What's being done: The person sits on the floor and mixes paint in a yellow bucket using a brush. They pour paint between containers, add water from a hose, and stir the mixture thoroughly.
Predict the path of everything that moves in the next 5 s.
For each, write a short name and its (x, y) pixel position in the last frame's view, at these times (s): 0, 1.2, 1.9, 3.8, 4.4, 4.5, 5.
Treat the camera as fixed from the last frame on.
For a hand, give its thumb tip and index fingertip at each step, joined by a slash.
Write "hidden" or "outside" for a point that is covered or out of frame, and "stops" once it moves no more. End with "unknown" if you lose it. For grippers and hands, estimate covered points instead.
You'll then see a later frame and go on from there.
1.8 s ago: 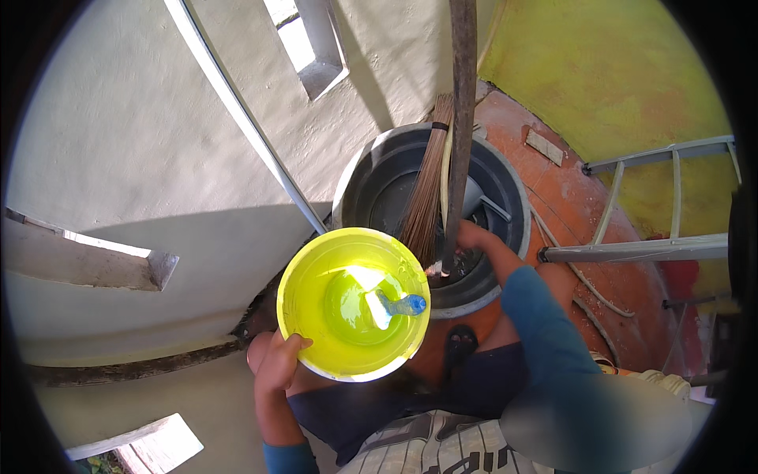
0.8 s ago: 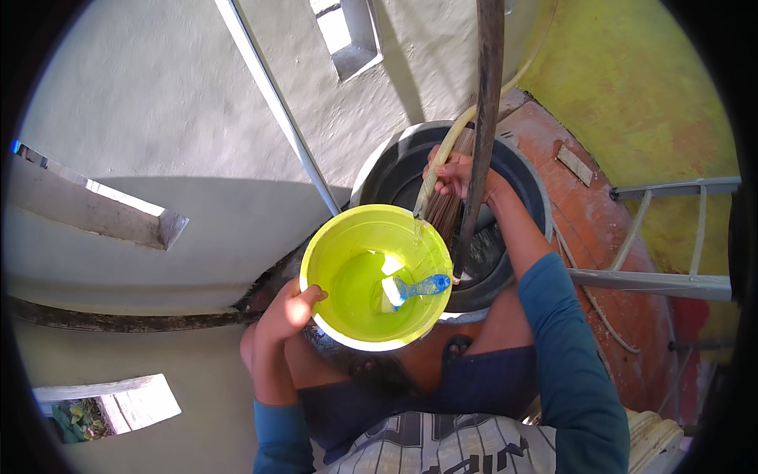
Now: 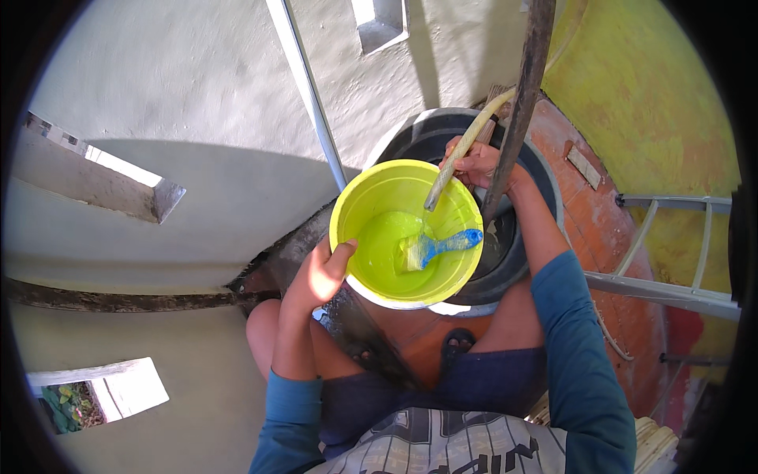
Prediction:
blue bucket coated with yellow paint: (406, 235) (410, 237) (409, 237) (372, 269) (389, 248) (393, 247) (396, 259)
blue-handled paintbrush: (436, 248) (436, 248) (436, 248) (436, 248) (436, 248) (436, 248) (414, 276)
pale yellow water hose: (459, 148) (458, 150) (457, 153) (473, 165) (512, 199) stops
left hand: (350, 246)/(356, 238) (351, 250)/(359, 210) (349, 251)/(359, 211) (303, 281)/(320, 234) (329, 259)/(342, 208) (334, 257)/(346, 204) (343, 287)/(336, 219)
right hand: (456, 162)/(448, 153) (461, 161)/(450, 152) (460, 159)/(450, 151) (455, 171)/(459, 172) (546, 179)/(543, 186) (553, 193)/(550, 197) (445, 289)/(453, 275)

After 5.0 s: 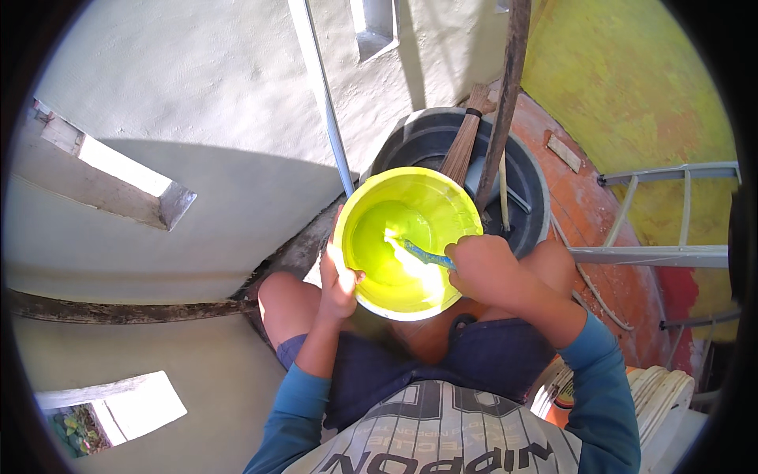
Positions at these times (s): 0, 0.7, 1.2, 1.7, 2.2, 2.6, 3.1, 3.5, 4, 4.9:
blue bucket coated with yellow paint: (407, 243) (423, 241) (422, 251) (426, 252) (425, 256) (430, 256) (429, 252) (429, 256) (432, 252) (436, 253)
blue-handled paintbrush: (426, 256) (394, 250) (404, 237) (430, 265) (410, 239) (443, 256) (404, 254) (447, 232) (408, 269) (441, 262)
left hand: (362, 273)/(348, 212) (379, 273)/(366, 212) (381, 278)/(375, 218) (384, 275)/(378, 220) (387, 279)/(380, 220) (393, 279)/(374, 216) (394, 279)/(373, 216) (393, 276)/(387, 219) (393, 275)/(382, 214) (395, 275)/(392, 214)
right hand: (453, 268)/(459, 255) (425, 272)/(414, 255) (440, 254)/(435, 245) (459, 281)/(464, 278) (428, 253)/(432, 242) (464, 270)/(469, 263) (419, 264)/(425, 262) (463, 250)/(469, 243) (423, 286)/(427, 278) (456, 282)/(463, 274)

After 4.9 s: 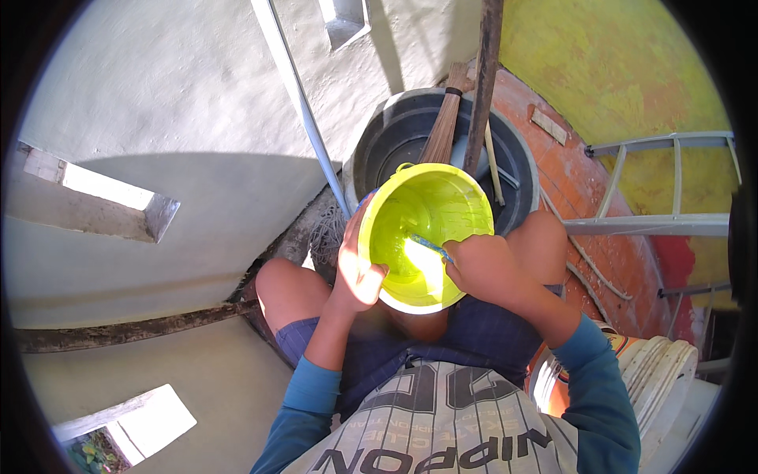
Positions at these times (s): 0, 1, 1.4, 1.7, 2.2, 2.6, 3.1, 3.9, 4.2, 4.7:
blue-handled paintbrush: (430, 246) (441, 230) (405, 260) (395, 244) (440, 214) (422, 259) (393, 253) (447, 211) (453, 219) (416, 257)
left hand: (385, 263)/(377, 202) (380, 268)/(371, 208) (382, 268)/(374, 212) (383, 270)/(373, 213) (379, 271)/(369, 212) (378, 269)/(370, 208) (383, 265)/(376, 208) (405, 267)/(404, 204) (397, 259)/(394, 205) (378, 260)/(377, 208)
right hand: (448, 265)/(455, 256) (454, 243)/(460, 238) (419, 274)/(428, 271) (403, 251)/(415, 254) (452, 228)/(461, 225) (438, 276)/(449, 269) (404, 266)/(413, 261) (458, 226)/(463, 218) (471, 240)/(479, 236) (427, 275)/(437, 269)

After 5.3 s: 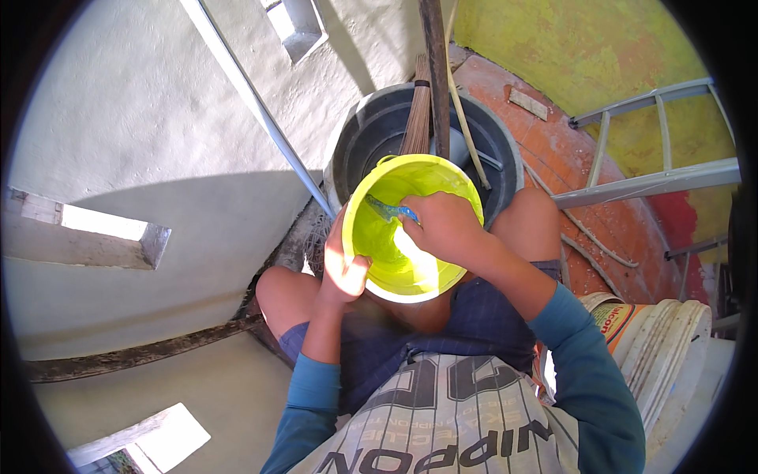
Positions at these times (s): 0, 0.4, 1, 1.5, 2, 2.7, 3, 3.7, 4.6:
blue-handled paintbrush: (392, 212) (427, 222) (395, 249) (424, 215) (421, 236) (397, 239) (403, 211) (424, 234) (403, 211)
right hand: (405, 222)/(408, 211) (444, 237)/(447, 226) (409, 256)/(410, 249) (442, 223)/(441, 212) (448, 250)/(444, 245) (412, 246)/(411, 239) (419, 213)/(418, 205) (440, 247)/(443, 240) (417, 210)/(417, 211)

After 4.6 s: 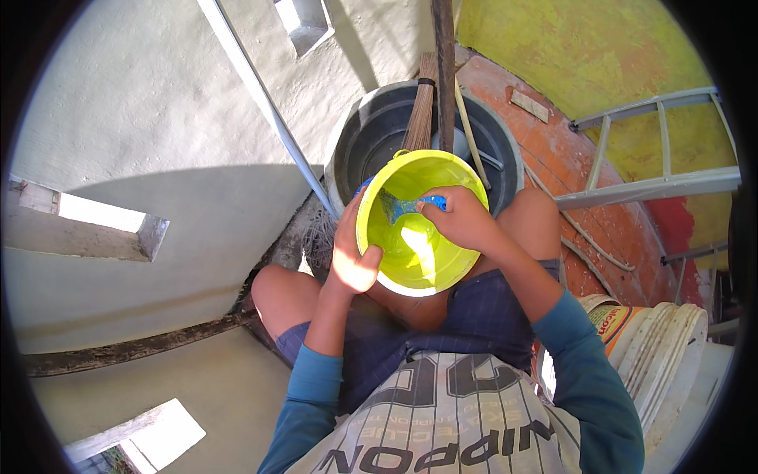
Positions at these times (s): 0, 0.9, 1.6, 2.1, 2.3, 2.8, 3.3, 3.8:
blue-handled paintbrush: (405, 207) (407, 245) (429, 263) (459, 233) (462, 239) (454, 248) (448, 261) (449, 242)
left hand: (377, 242)/(370, 191) (365, 244)/(361, 195) (380, 258)/(362, 198) (384, 254)/(374, 199) (393, 252)/(384, 195) (403, 254)/(405, 196) (406, 256)/(406, 193) (398, 251)/(401, 191)
right hand: (420, 207)/(419, 208) (430, 258)/(431, 251) (455, 274)/(448, 263) (483, 231)/(470, 220) (488, 244)/(477, 229) (470, 240)/(470, 236) (476, 243)/(476, 246) (496, 251)/(481, 237)

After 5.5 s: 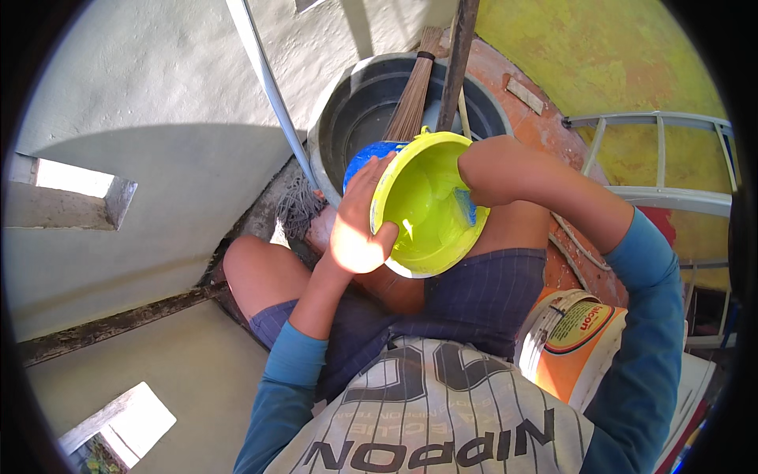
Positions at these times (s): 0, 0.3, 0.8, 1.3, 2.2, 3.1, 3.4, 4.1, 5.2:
blue bucket coated with yellow paint: (424, 204) (421, 192) (416, 186) (414, 181) (413, 185) (418, 194) (420, 191) (417, 191) (412, 185)
blue-handled paintbrush: (465, 206) (444, 198) (450, 205) (393, 203) (407, 211) (418, 166) (408, 202) (394, 167) (430, 181)
left hand: (383, 222)/(391, 161) (377, 209)/(382, 151) (368, 203)/(372, 148) (367, 202)/(367, 146) (359, 201)/(358, 150) (369, 212)/(368, 156) (368, 208)/(369, 156) (367, 207)/(367, 153) (359, 201)/(359, 150)
right hand: (486, 194)/(488, 189) (480, 202)/(465, 194) (486, 211)/(473, 204) (423, 209)/(412, 203) (434, 215)/(427, 211) (443, 178)/(436, 170) (430, 214)/(427, 206) (409, 175)/(406, 162) (462, 182)/(457, 172)

